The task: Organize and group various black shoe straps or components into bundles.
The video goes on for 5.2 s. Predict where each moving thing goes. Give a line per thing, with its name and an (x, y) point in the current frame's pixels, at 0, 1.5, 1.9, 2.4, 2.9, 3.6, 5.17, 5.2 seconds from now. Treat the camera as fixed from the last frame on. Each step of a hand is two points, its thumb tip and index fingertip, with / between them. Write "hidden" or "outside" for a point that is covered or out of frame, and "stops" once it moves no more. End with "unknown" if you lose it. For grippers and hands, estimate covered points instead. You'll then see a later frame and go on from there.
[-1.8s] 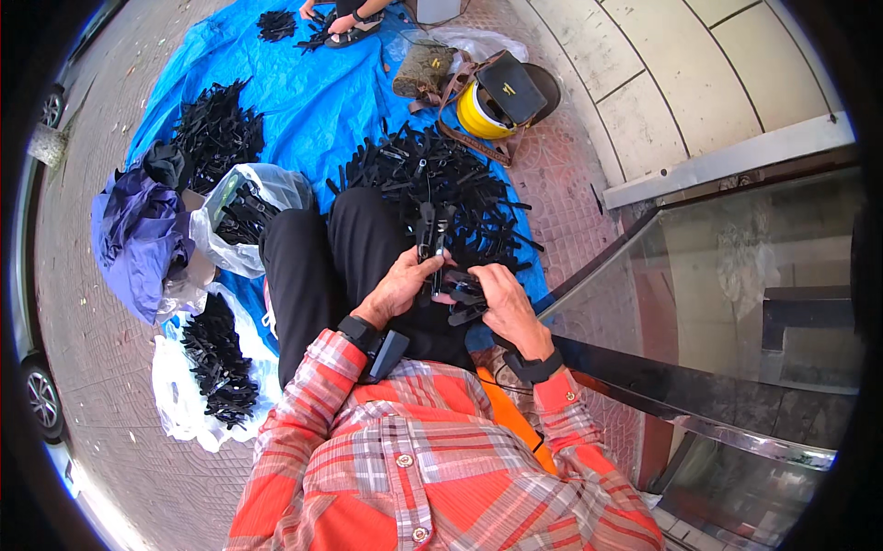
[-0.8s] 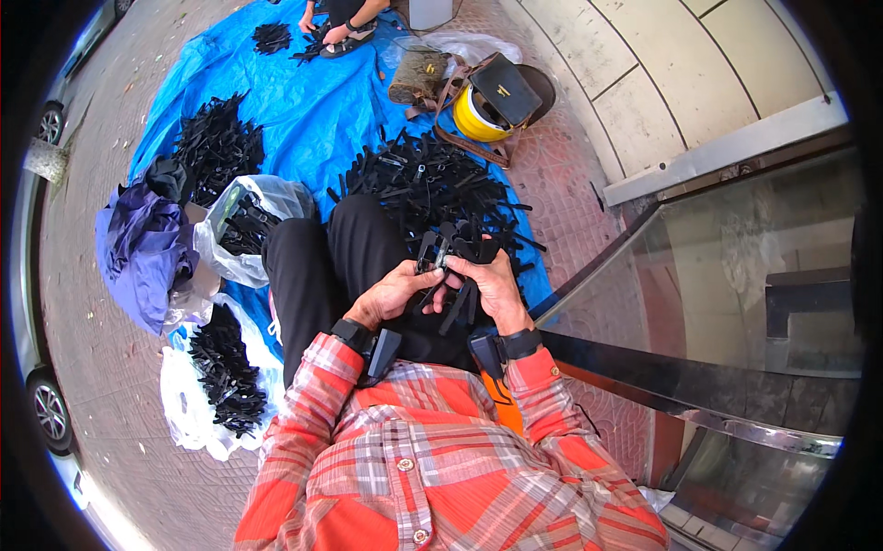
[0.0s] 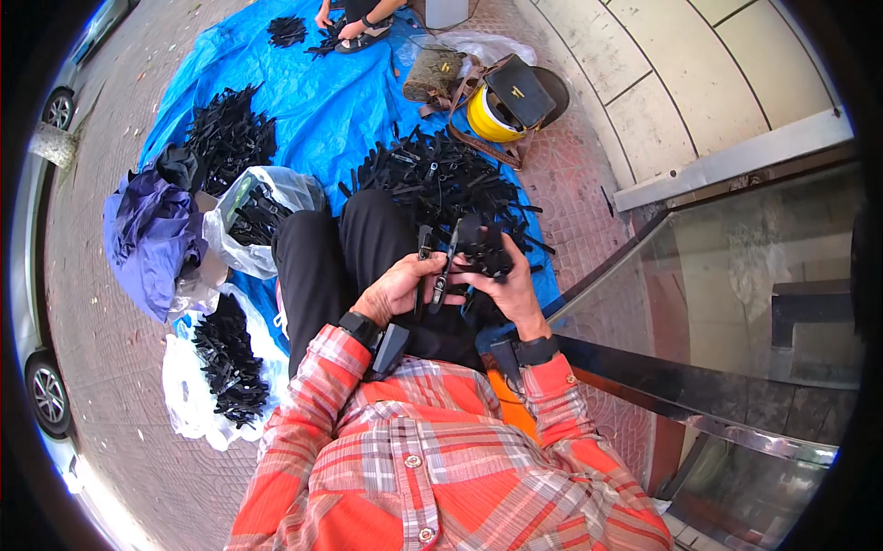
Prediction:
bundle of black buckled straps: (472, 253) (275, 225) (272, 212) (279, 211) hidden hidden hidden hidden
left hand: (442, 258)/(454, 265) (241, 249)/(226, 254) (227, 269)/(226, 266) (206, 256)/(201, 243) (211, 250)/(211, 239) (165, 323)/(167, 317) (199, 270)/(198, 261) (208, 254)/(206, 245)
right hand: (465, 275)/(478, 234) (251, 221)/(253, 223) (264, 226)/(269, 204) (242, 258)/(245, 224) (249, 215)/(247, 213) (471, 281)/(515, 280) (443, 211)/(447, 198) (448, 211)/(453, 200)

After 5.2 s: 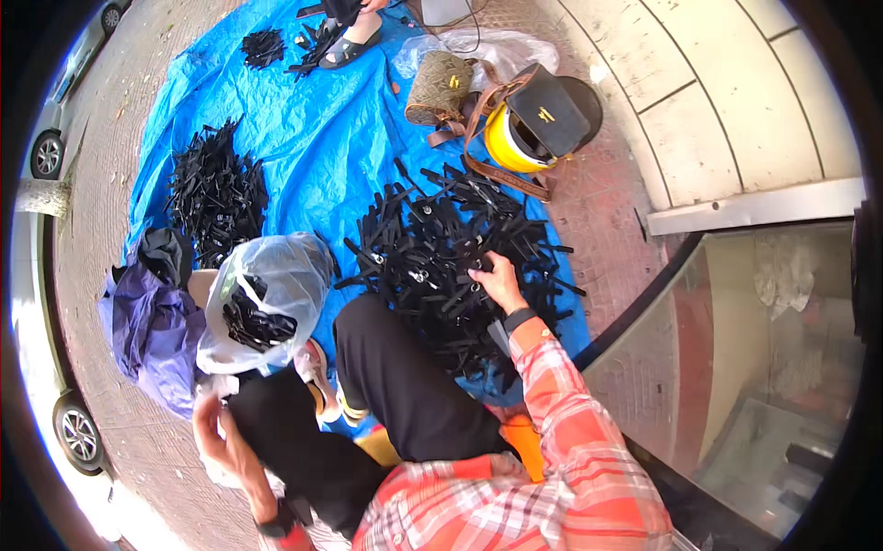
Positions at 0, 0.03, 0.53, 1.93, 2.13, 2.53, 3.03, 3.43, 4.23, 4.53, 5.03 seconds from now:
loose handful of black straps: (477, 262) (485, 262) (555, 292) (494, 343) (493, 346) (491, 353) (487, 358) (485, 362) (488, 363) (498, 363) (498, 363)
small bunch of black straps: hidden hidden hidden hidden hidden hidden hidden hidden (631, 329) (571, 342) (591, 343)
left hand: (222, 410)/(218, 399) (227, 401)/(222, 389) (472, 300)/(456, 278) (515, 363)/(521, 349) (524, 378)/(528, 361) (510, 365)/(518, 359) (503, 368)/(510, 355) (505, 374)/(509, 350) (509, 382)/(513, 365) stops
right hand: (475, 274)/(479, 256) (481, 275)/(485, 259) (550, 297)/(549, 284) (639, 417)/(646, 406) unknown

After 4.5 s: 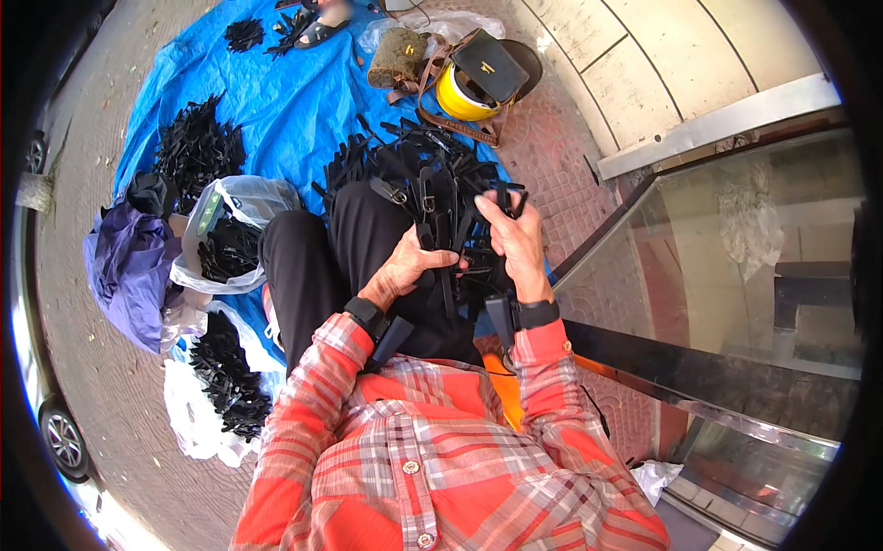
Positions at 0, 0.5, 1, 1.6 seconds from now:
small bunch of black straps: (505, 201) (523, 198) (547, 186) (497, 205)
left hand: (457, 257)/(460, 240) (457, 260)/(460, 242) (458, 265)/(459, 230) (464, 260)/(460, 221)
right hand: (483, 205)/(490, 208) (510, 173)/(507, 172) (548, 154)/(535, 155) (485, 181)/(482, 180)

